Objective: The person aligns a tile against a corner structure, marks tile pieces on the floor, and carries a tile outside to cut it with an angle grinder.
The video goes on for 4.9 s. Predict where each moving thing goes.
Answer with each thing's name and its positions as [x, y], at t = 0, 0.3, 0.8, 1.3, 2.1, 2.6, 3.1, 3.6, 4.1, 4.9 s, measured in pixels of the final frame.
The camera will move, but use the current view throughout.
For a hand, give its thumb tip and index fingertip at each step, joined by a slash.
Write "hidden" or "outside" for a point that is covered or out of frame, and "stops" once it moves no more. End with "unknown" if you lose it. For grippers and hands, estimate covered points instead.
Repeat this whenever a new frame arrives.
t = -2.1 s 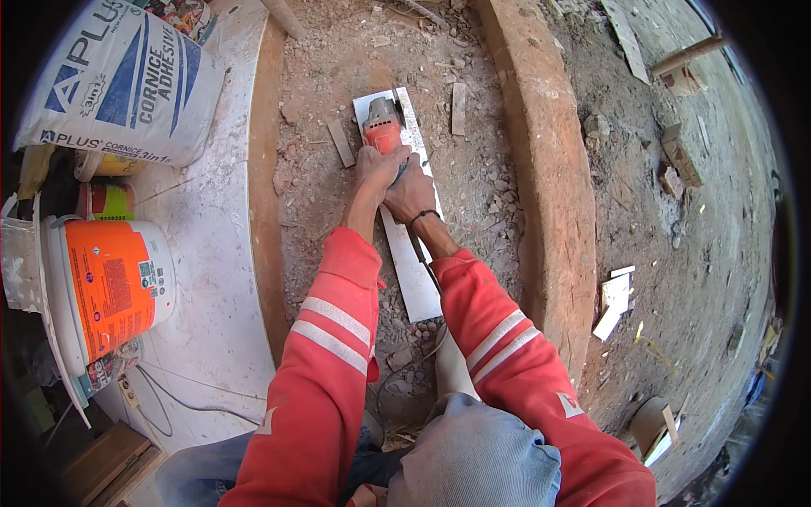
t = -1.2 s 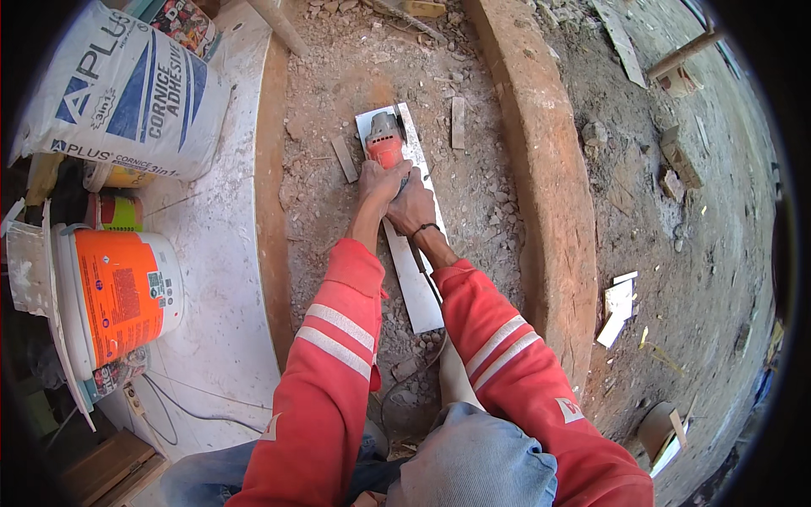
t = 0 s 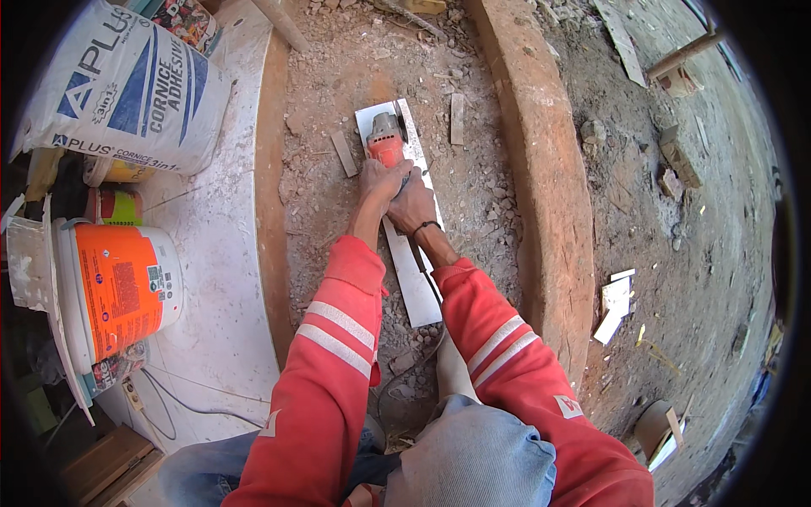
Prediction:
red angle grinder: [387, 150] [386, 153] [391, 157] [389, 165] [395, 176] [393, 179] [391, 168] [393, 162] [390, 162] [395, 183]
left hand: [409, 162]/[396, 171] [409, 166]/[394, 175] [414, 171]/[389, 176] [415, 180]/[388, 184] [419, 192]/[389, 192] [416, 193]/[389, 195] [413, 181]/[390, 184] [416, 175]/[385, 179] [415, 175]/[385, 180] [411, 196]/[396, 202]
right hand: [371, 193]/[408, 175] [371, 197]/[408, 180] [373, 202]/[409, 185] [375, 211]/[412, 195] [385, 221]/[417, 204] [384, 225]/[416, 206] [380, 213]/[413, 195] [379, 205]/[412, 189] [375, 207]/[410, 189] [384, 230]/[417, 210]

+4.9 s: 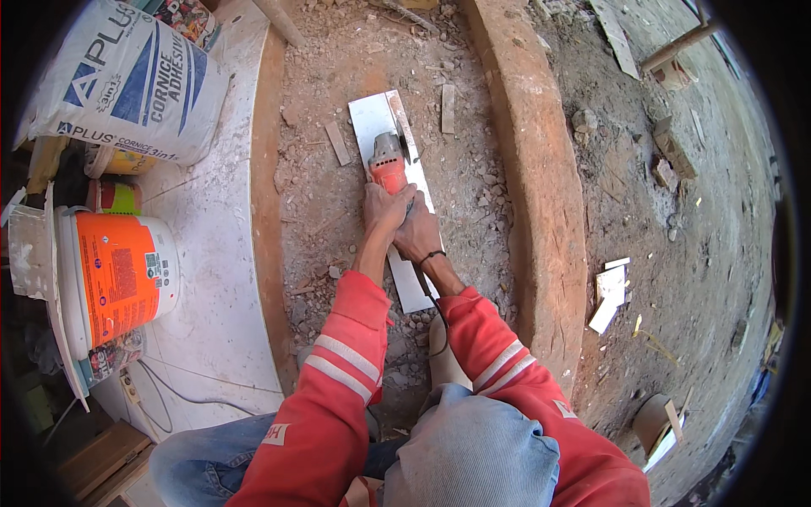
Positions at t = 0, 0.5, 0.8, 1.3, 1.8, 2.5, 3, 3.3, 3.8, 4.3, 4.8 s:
red angle grinder: [389, 172] [386, 161] [387, 164] [390, 172] [375, 176] [385, 187] [481, 226] [417, 226] [397, 178] [391, 177] [390, 177]
left hand: [405, 185]/[391, 191] [411, 174]/[382, 179] [410, 176]/[384, 181] [406, 184]/[391, 191] [403, 191]/[391, 195] [422, 190]/[408, 194] [505, 237]/[482, 236] [434, 233]/[425, 236] [422, 189]/[412, 191] [415, 188]/[406, 188] [414, 187]/[405, 189]
right hand: [378, 217]/[411, 199] [374, 203]/[407, 187] [375, 204]/[408, 189] [377, 216]/[411, 199] [368, 234]/[400, 203] [397, 252]/[427, 207] [460, 295]/[497, 257] [403, 277]/[438, 243] [386, 230]/[420, 200] [381, 229]/[416, 203] [377, 230]/[414, 201]

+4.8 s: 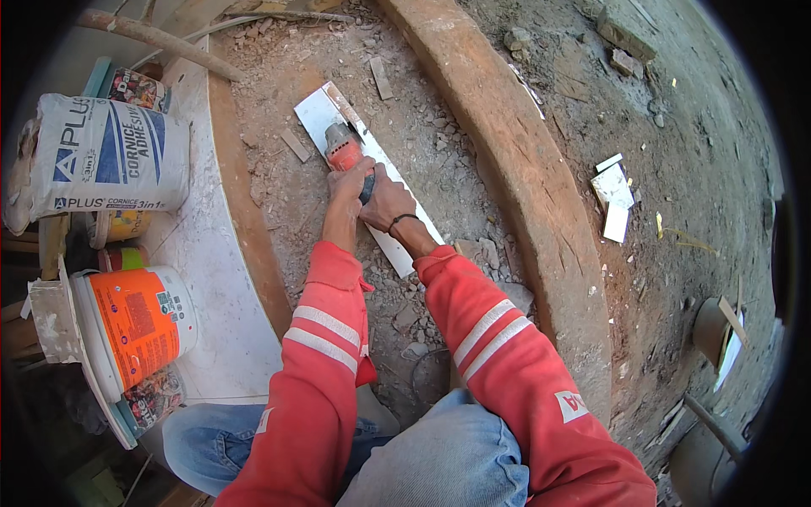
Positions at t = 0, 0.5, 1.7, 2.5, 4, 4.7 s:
red angle grinder: [346, 156] [351, 164] [344, 151] [346, 153] [367, 187] [429, 185]
left hand: [372, 158]/[367, 164] [377, 168]/[372, 174] [369, 156]/[364, 162] [370, 156]/[365, 162] [392, 191]/[385, 197] [362, 203]/[360, 211]
right hand: [348, 206]/[377, 170] [351, 216]/[381, 179] [343, 202]/[373, 169] [344, 201]/[374, 172] [371, 239]/[398, 203] [426, 244]/[447, 196]

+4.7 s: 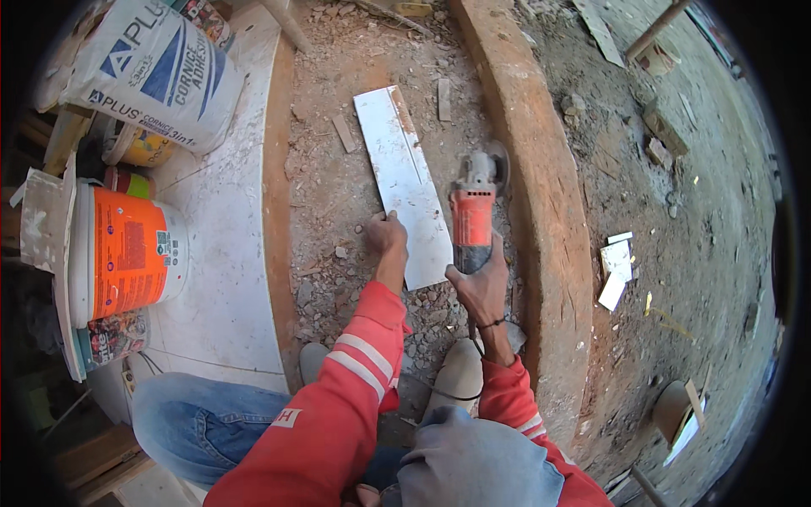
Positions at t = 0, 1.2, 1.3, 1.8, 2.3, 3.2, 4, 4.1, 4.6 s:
red angle grinder: [473, 213] [397, 189] [397, 190] [393, 183] [384, 157] [391, 173] [397, 201] [396, 204] [406, 220]
left hand: [393, 210]/[388, 216] [420, 198]/[409, 201] [420, 200]/[412, 203] [415, 193]/[407, 198] [406, 167]/[400, 173] [412, 183]/[404, 189] [418, 212]/[405, 218] [417, 216]/[404, 220] [428, 232]/[416, 234]
right hand: [454, 265]/[484, 228] [388, 239]/[422, 210] [388, 239]/[422, 210] [382, 231]/[417, 206] [369, 203]/[406, 179] [376, 221]/[413, 198] [388, 250]/[422, 227] [388, 253]/[422, 230] [396, 268]/[429, 245]

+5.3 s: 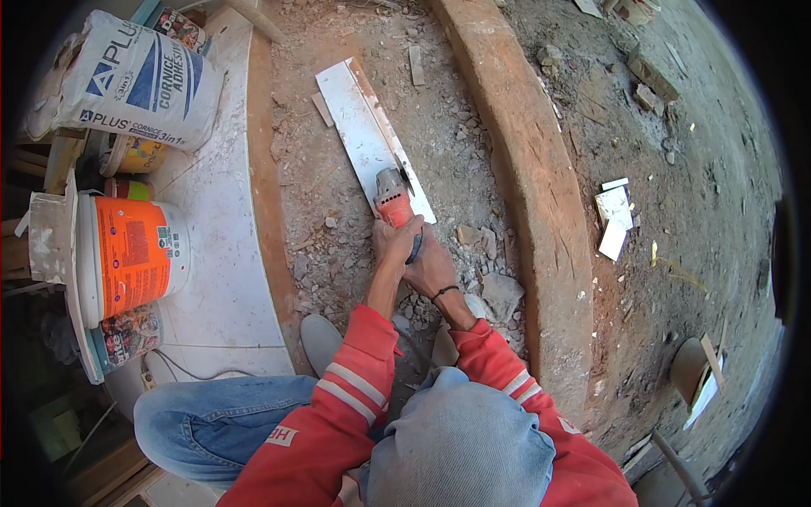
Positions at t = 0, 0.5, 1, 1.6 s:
red angle grinder: [395, 209] [405, 223] [409, 234] [410, 227]
left hand: [420, 217]/[401, 219] [430, 230]/[417, 233] [433, 241]/[416, 242] [420, 229]/[410, 232]
right hand: [390, 259]/[421, 229] [400, 273]/[432, 243] [406, 286]/[437, 255] [410, 285]/[439, 247]

